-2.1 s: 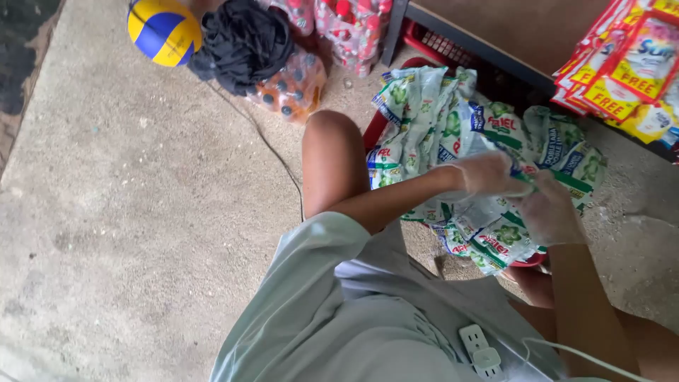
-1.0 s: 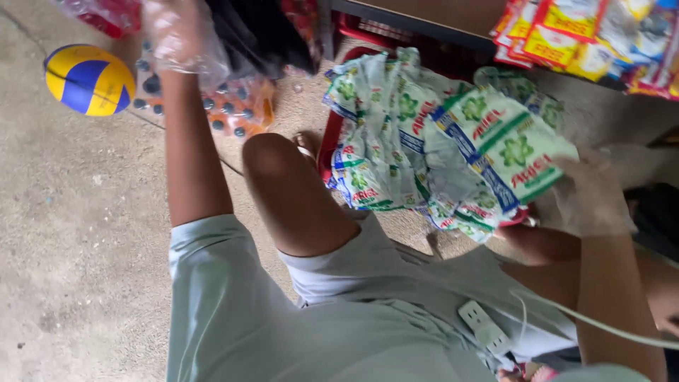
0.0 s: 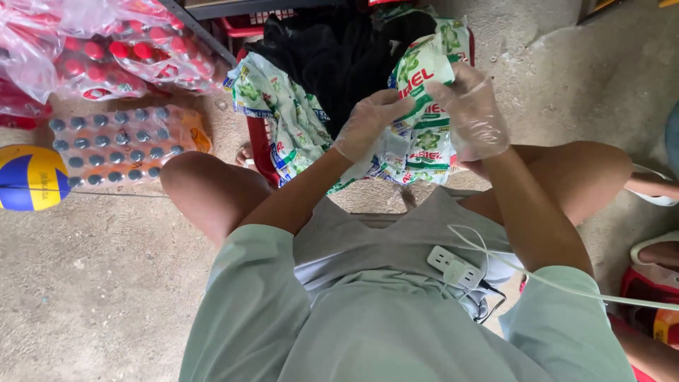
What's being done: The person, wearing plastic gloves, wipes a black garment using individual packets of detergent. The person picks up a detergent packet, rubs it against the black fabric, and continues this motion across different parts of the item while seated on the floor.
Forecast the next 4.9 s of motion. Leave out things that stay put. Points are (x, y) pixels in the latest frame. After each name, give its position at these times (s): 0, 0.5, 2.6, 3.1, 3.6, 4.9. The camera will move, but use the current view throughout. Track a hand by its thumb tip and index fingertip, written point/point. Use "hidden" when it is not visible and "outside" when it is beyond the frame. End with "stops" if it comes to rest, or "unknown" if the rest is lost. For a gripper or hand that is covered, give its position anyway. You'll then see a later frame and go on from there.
black garment: (334, 64) (334, 64) hidden (393, 103) (385, 45) (406, 55)
strip of Ariel detergent packets: (416, 85) (415, 89) hidden (324, 93) (320, 60) (338, 88)
left hand: (415, 105)/(419, 105) (399, 105)/(400, 104) unknown
right hand: (447, 125)/(429, 80) (463, 84)/(466, 82) unknown

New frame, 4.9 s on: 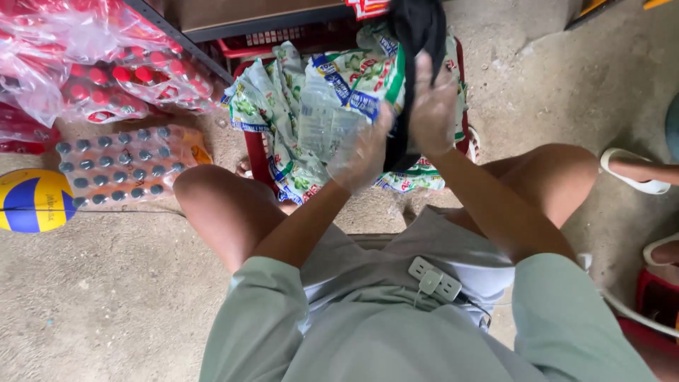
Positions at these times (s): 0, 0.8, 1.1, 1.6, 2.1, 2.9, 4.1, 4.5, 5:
black garment: (416, 64) (405, 78) (400, 81) (418, 55) (414, 63) (471, 90) (390, 87) (398, 68) (411, 63)
strip of Ariel detergent packets: (350, 98) (338, 95) (343, 90) (342, 89) (347, 99) (367, 94) (335, 94) (334, 86) (342, 86)
left hand: (381, 99)/(393, 99) (368, 98)/(377, 113) (392, 126)/(379, 129) (388, 73)/(403, 84) (363, 89)/(395, 98) (369, 89)/(379, 90) (384, 144)/(382, 132) (365, 115)/(370, 109) (366, 123)/(371, 119)
right hand: (420, 87)/(422, 67) (406, 91)/(411, 81) (379, 87)/(399, 93) (360, 112)/(396, 105) (390, 79)/(406, 74) (527, 66)/(509, 12) (381, 117)/(401, 70) (379, 99)/(398, 67) (390, 85)/(407, 62)

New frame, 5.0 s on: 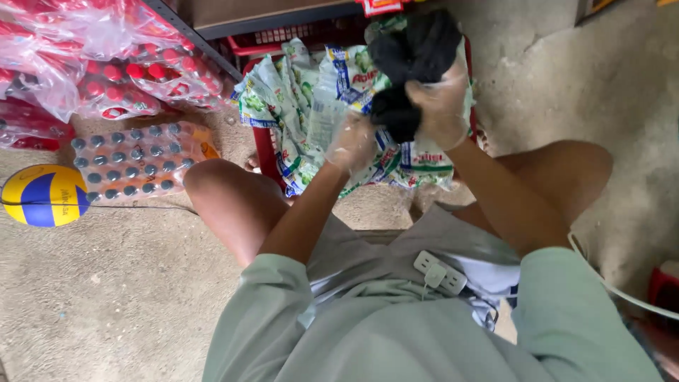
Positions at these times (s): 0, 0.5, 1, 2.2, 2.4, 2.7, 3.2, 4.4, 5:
black garment: (412, 64) (408, 78) (379, 99) (430, 74) (396, 68) (404, 55) (414, 78) (395, 84) (394, 101)
strip of Ariel detergent packets: (345, 90) (346, 97) (328, 91) (348, 80) (341, 100) (343, 99) (353, 98) (351, 93) (355, 87)
left hand: (369, 126)/(373, 122) (369, 116)/(376, 117) (360, 123)/(364, 126) (323, 69)/(356, 54) (356, 93)/(379, 76) (354, 90)/(393, 82) (362, 84)/(399, 85) (324, 78)/(360, 70) (352, 96)/(346, 95)
right hand: (391, 86)/(407, 63) (399, 80)/(411, 55) (400, 86)/(414, 65) (462, 99)/(493, 42) (366, 102)/(365, 96) (385, 90)/(380, 79) (411, 79)/(417, 38) (383, 83)/(391, 107) (382, 117)/(389, 124)

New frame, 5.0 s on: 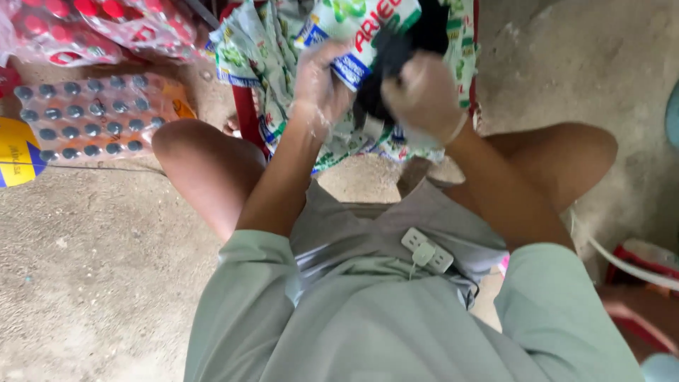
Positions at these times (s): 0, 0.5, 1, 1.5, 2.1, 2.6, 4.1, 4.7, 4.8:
black garment: (401, 58) (404, 58) (408, 41) (410, 49) (420, 65) (439, 63) (402, 51) (422, 40) (421, 40)
left hand: (355, 48)/(347, 47) (350, 57)/(343, 48) (366, 81)/(361, 79) (346, 79)/(344, 67) (351, 76)/(342, 88) (333, 69)/(343, 64) (352, 64)/(347, 61) (346, 85)/(343, 68) (361, 79)/(357, 60)
right hand: (386, 76)/(393, 85) (381, 89)/(395, 102) (386, 74)/(402, 89) (382, 92)/(401, 107) (429, 69)/(424, 78) (443, 57)/(444, 58) (397, 60)/(420, 71) (381, 91)/(394, 98) (393, 75)/(408, 80)

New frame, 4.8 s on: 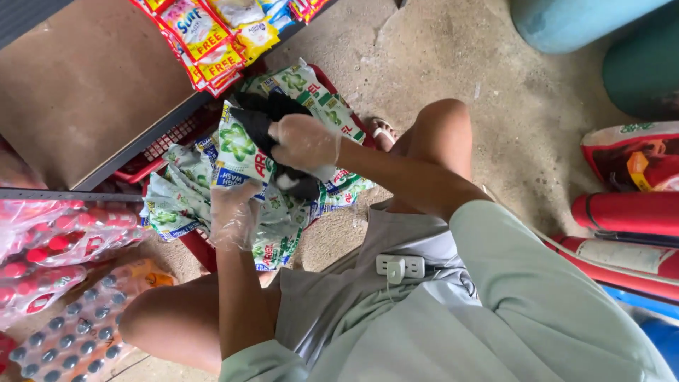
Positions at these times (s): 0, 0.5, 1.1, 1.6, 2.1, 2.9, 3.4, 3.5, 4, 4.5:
black garment: (278, 133) (273, 134) (268, 145) (284, 139) (277, 137) (282, 140) (284, 133) (279, 134) (279, 140) (277, 130)
strip of Ariel detergent packets: (242, 155) (231, 155) (239, 155) (235, 152) (233, 146) (256, 148) (247, 147) (245, 154) (248, 149) (245, 143)
left hand: (257, 182)/(249, 170) (191, 161)/(220, 162) (243, 183)/(252, 186) (184, 172)/(217, 152) (246, 167)/(248, 155) (264, 180)/(265, 179) (262, 185)/(261, 187) (266, 178)/(263, 185) (266, 182)/(261, 182) (272, 178)/(250, 179)
right hand: (274, 167)/(291, 161) (267, 193)/(280, 188) (272, 150)/(285, 151) (277, 146)/(291, 142) (279, 163)/(296, 159) (279, 196)/(296, 189) (275, 181)/(291, 175) (274, 170)/(290, 164) (272, 199)/(291, 187) (267, 186)/(282, 173)

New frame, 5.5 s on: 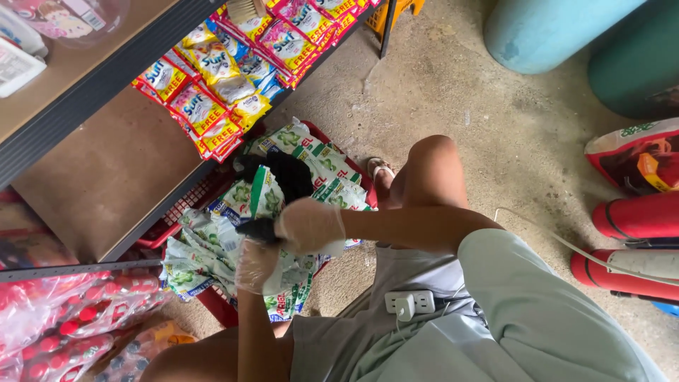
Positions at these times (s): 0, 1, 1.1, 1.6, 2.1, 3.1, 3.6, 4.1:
black garment: (281, 191) (287, 203) (288, 204) (274, 206) (276, 191) (274, 203) (281, 207) (279, 209)
strip of Ariel detergent packets: (253, 204) (258, 219) (251, 229) (232, 217) (242, 214) (232, 212) (235, 218) (238, 221)
left hand: (277, 249)/(265, 263) (243, 225)/(254, 206) (208, 230)/(253, 203) (196, 215)/(233, 201) (204, 217)/(236, 203) (226, 206)/(252, 212) (238, 199)/(264, 205) (235, 218)/(257, 217)
right hand: (284, 245)/(302, 238) (261, 203)/(287, 164) (268, 211)/(279, 178) (281, 251)/(289, 239) (267, 228)/(288, 215) (280, 250)/(289, 231) (286, 242)/(288, 231) (281, 228)/(298, 220)

